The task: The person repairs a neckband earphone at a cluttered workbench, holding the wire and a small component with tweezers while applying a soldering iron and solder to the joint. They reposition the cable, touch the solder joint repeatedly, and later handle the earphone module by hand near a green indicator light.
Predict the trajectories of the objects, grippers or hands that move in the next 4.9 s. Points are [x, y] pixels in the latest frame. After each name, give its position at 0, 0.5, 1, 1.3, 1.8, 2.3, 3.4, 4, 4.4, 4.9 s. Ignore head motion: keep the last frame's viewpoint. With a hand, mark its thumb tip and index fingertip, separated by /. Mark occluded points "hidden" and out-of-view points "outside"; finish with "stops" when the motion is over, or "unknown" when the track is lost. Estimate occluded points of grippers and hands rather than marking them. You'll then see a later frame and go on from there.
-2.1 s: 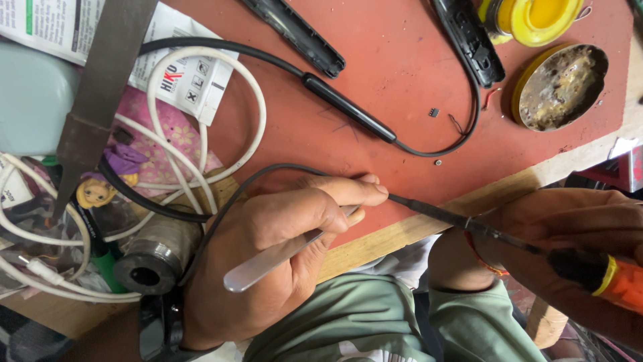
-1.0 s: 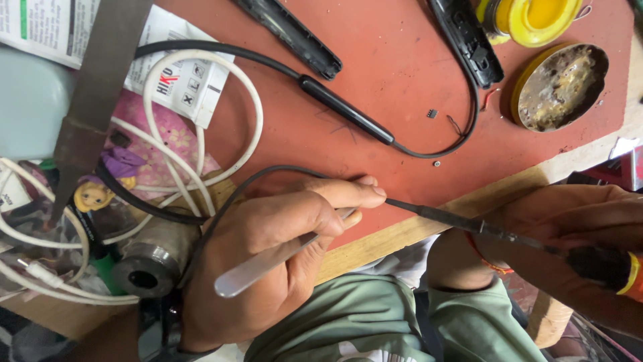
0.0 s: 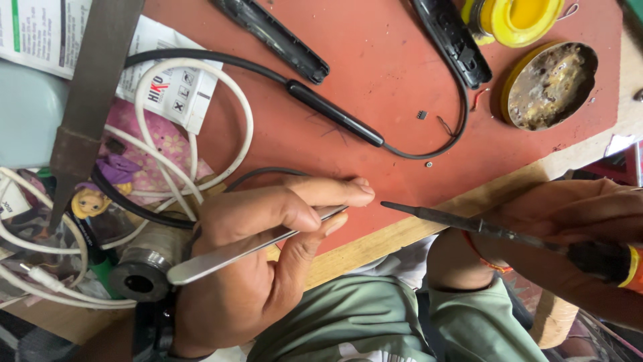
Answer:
soldering iron with orange and yellow handle: [591, 257] [587, 252] [582, 249] [580, 255] [567, 261] [571, 265] [594, 254] [604, 246] [586, 259] [556, 265]
metal tweezers: [257, 241] [266, 239] [278, 252] [287, 256] [288, 262] [288, 262] [293, 266] [302, 249] [274, 249] [260, 248]
left hand: [314, 221]/[308, 219] [319, 218]/[313, 218] [325, 218]/[324, 222] [324, 212]/[324, 217] [330, 220]/[328, 227] [325, 219]/[324, 225] [333, 220]/[330, 230] [342, 206]/[340, 219] [327, 220]/[319, 226] [319, 222]/[306, 220]
right hand: outside/[628, 241] outside/[632, 237] outside/[634, 239] outside/[634, 241] outside outside/[642, 240] outside outside outside outside

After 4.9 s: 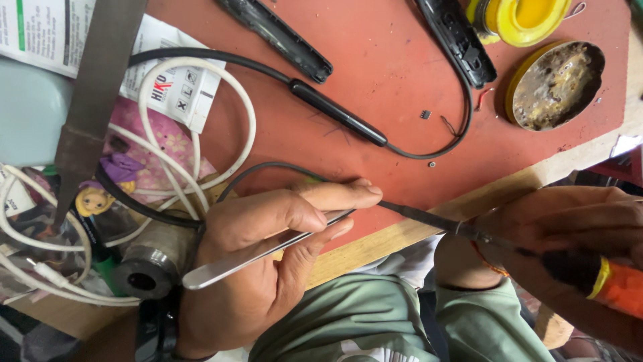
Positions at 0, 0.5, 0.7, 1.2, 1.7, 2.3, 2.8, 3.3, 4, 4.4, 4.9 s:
soldering iron with orange and yellow handle: [566, 266] [541, 322] [571, 330] outside outside outside outside [561, 329] outside [524, 353] outside
metal tweezers: [267, 247] [249, 256] [238, 260] [253, 282] outside outside outside [184, 348] [164, 334] [157, 342] [174, 323]
left hand: [327, 221]/[314, 219] [318, 238]/[300, 253] [302, 252]/[292, 258] [339, 265]/[308, 254] outside outside outside [264, 359]/[242, 330] [236, 346]/[214, 303] [231, 352]/[194, 308] [240, 341]/[230, 320]

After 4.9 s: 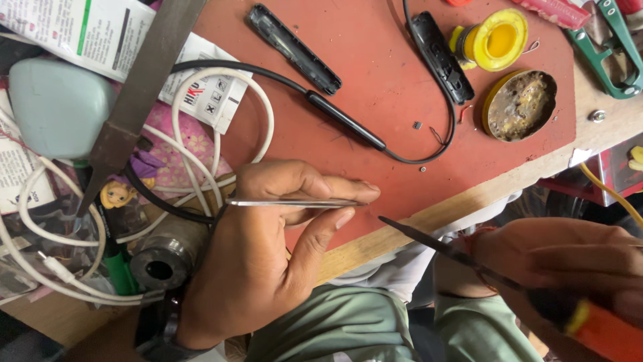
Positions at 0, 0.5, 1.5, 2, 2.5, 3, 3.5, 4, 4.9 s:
soldering iron with orange and yellow handle: [551, 306] [596, 306] [599, 246] [611, 227] [631, 231] outside outside [628, 246] outside
metal tweezers: [295, 202] [325, 212] [321, 203] [328, 220] [332, 216] [357, 223] [363, 225] [354, 243] [362, 232]
left hand: [340, 217]/[337, 198] [360, 217]/[344, 193] [358, 218]/[340, 196] [366, 226]/[349, 210] [371, 230]/[357, 208] [397, 235]/[382, 214] [405, 235]/[390, 214] [397, 252]/[381, 233] [403, 240]/[387, 219]
right hand: [529, 286]/[518, 235] [546, 271]/[529, 242] [614, 213]/[622, 221] outside/[625, 222] outside/[637, 225] outside outside outside outside

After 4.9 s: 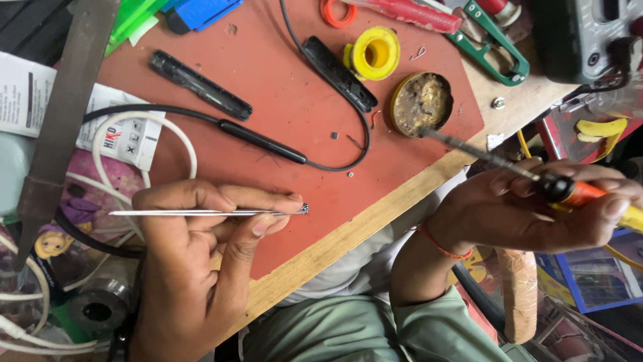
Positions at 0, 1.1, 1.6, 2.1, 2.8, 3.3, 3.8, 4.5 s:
soldering iron with orange and yellow handle: [555, 187] [587, 107] [591, 110] [587, 110] [626, 88] [615, 86] [608, 84] [525, 184]
metal tweezers: [201, 213] [214, 207] [206, 209] [201, 208] [189, 215] [189, 214] [180, 214] [176, 217]
left hand: [256, 217]/[218, 198] [264, 208]/[230, 191] [261, 213]/[222, 195] [261, 211]/[219, 193] [249, 219]/[207, 201] [248, 219]/[207, 203] [242, 223]/[203, 200] [230, 227]/[195, 205]
right hand: [604, 212]/[579, 177] outside outside outside outside/[642, 100] outside/[635, 93] outside [594, 181]/[551, 170]

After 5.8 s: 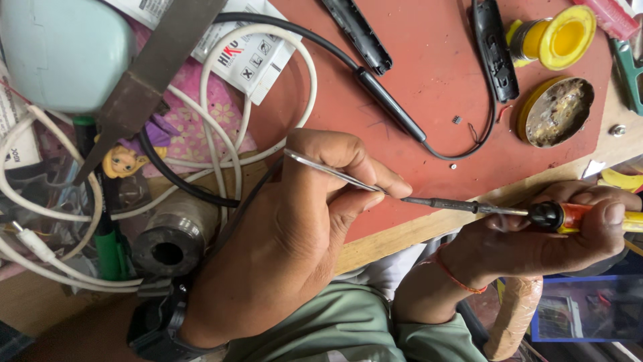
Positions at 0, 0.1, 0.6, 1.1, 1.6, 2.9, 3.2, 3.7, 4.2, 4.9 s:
soldering iron with orange and yellow handle: [545, 215] [545, 215] [545, 224] [539, 223] [541, 223] [540, 219] [541, 220] [543, 223] [548, 225] [560, 232]
metal tweezers: [337, 174] [338, 176] [327, 184] [322, 185] [325, 181] [328, 176] [328, 176] [330, 180] [331, 185] [346, 196]
left hand: [362, 205]/[365, 171] [364, 205]/[368, 171] [358, 215]/[355, 183] [341, 214]/[340, 184] [335, 214]/[347, 178] [340, 206]/[348, 175] [344, 206]/[344, 173] [350, 209]/[346, 179] [358, 211]/[349, 183] [381, 224]/[382, 194]
right hand: [623, 216]/[576, 203] [618, 220]/[573, 204] [585, 234]/[586, 212] [588, 231]/[594, 209] [573, 222]/[592, 208] [590, 238]/[581, 208] [597, 238]/[576, 210] [604, 237]/[577, 214] [625, 234]/[578, 222] [642, 233]/[592, 220]

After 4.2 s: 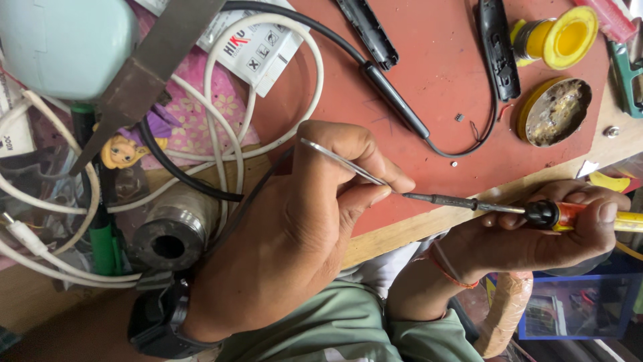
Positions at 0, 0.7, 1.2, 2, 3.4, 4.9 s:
soldering iron with orange and yellow handle: [541, 213] [552, 219] [548, 217] [539, 216] [542, 219] [559, 212]
metal tweezers: [346, 164] [360, 173] [357, 168] [351, 168] [354, 171] [392, 179]
left hand: [369, 191]/[365, 159] [391, 202]/[397, 170] [376, 197]/[385, 163] [371, 195]/[378, 163] [374, 199]/[385, 166] [403, 199]/[422, 172]
right hand: [611, 219]/[568, 209] [627, 218]/[581, 208] [623, 215]/[578, 211] [609, 221]/[569, 211] [614, 223]/[568, 214] [542, 223]/[623, 207]

